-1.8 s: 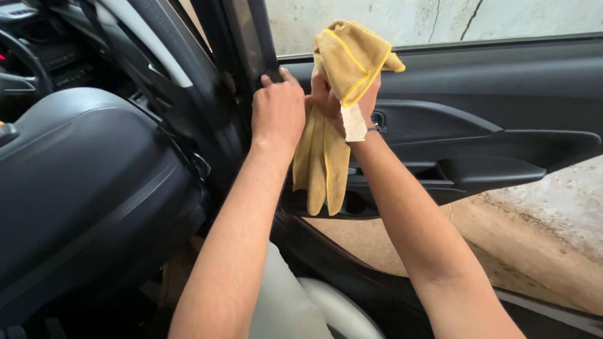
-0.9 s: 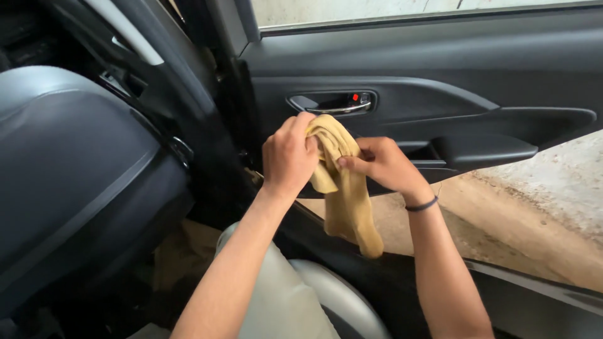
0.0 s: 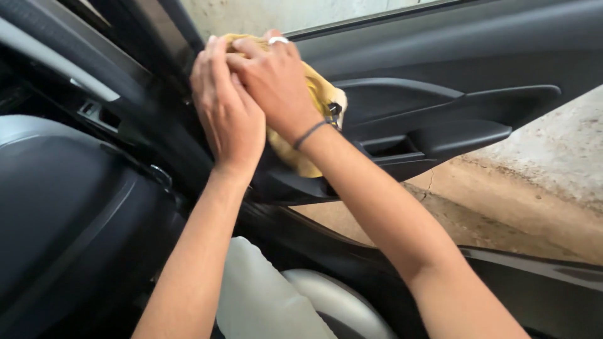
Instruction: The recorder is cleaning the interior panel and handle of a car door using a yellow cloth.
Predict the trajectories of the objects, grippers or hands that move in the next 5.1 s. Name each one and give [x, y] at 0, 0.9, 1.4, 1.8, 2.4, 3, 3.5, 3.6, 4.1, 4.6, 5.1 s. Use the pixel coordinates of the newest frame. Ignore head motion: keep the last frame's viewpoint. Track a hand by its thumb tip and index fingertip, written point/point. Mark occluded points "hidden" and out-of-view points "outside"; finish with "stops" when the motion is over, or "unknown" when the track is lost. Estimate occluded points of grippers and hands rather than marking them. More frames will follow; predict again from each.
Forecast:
yellow cloth: [300, 104] [423, 85] [349, 99] [412, 87] [248, 113] [241, 125] [272, 173] [286, 184] [284, 153] [319, 117] [352, 129]
left hand: [235, 73]/[223, 36] [302, 101]/[282, 49] [293, 92]/[285, 52] [293, 91]/[288, 45] [199, 124]/[183, 84] [198, 127]/[169, 80] [228, 80]/[225, 52] [238, 78]/[247, 48] [246, 74]/[252, 57] [252, 84]/[237, 50] [250, 82]/[243, 59]
right hand: [238, 71]/[231, 54] [410, 56]/[403, 34] [322, 62]/[312, 39] [403, 58]/[391, 33] [207, 76]/[203, 60] [206, 95]/[200, 70] [242, 144]/[240, 130] [250, 165]/[248, 156] [281, 150]/[259, 133] [331, 118]/[323, 92] [325, 123]/[360, 109]

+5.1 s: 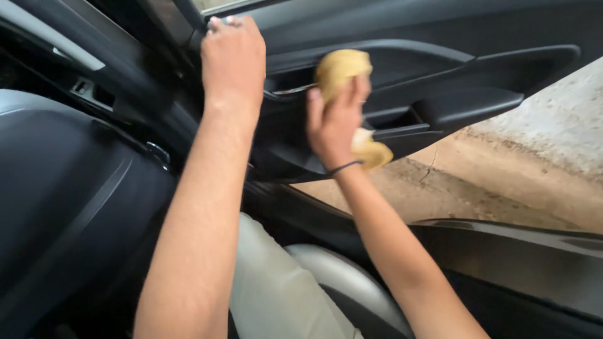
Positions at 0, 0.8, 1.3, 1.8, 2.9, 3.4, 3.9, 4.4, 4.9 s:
yellow cloth: [347, 94] [278, 144] [347, 103] [343, 49] [439, 54] [519, 58] [592, 62] [449, 55] [509, 93]
left hand: [238, 44]/[228, 17] [242, 50]/[228, 13] [244, 46]/[230, 9] [263, 61]/[233, 8] [366, 38]/outside [354, 36]/outside [350, 33]/outside [359, 30]/outside [351, 32]/outside
right hand: [318, 89]/[355, 72] [264, 107]/[270, 89] [366, 82]/[379, 65] [307, 43]/[294, 9] [426, 1]/outside unknown

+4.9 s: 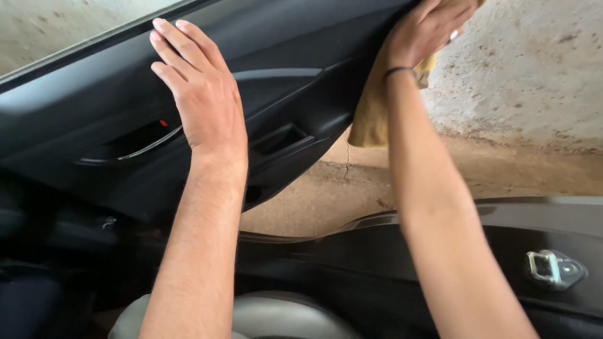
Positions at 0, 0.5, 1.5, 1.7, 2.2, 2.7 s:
yellow cloth: [386, 85] [298, 105] [364, 67] [388, 62] [413, 59] [309, 137]
left hand: [200, 72]/[178, 26] [208, 75]/[185, 29] [217, 67]/[196, 30] [208, 68]/[192, 29] [211, 69]/[194, 27] [240, 63]/[216, 14]
right hand: outside [269, 95]/[295, 87] [361, 10]/[361, 12] [387, 9]/[393, 10] [399, 28]/[419, 36] [279, 112]/[287, 122]

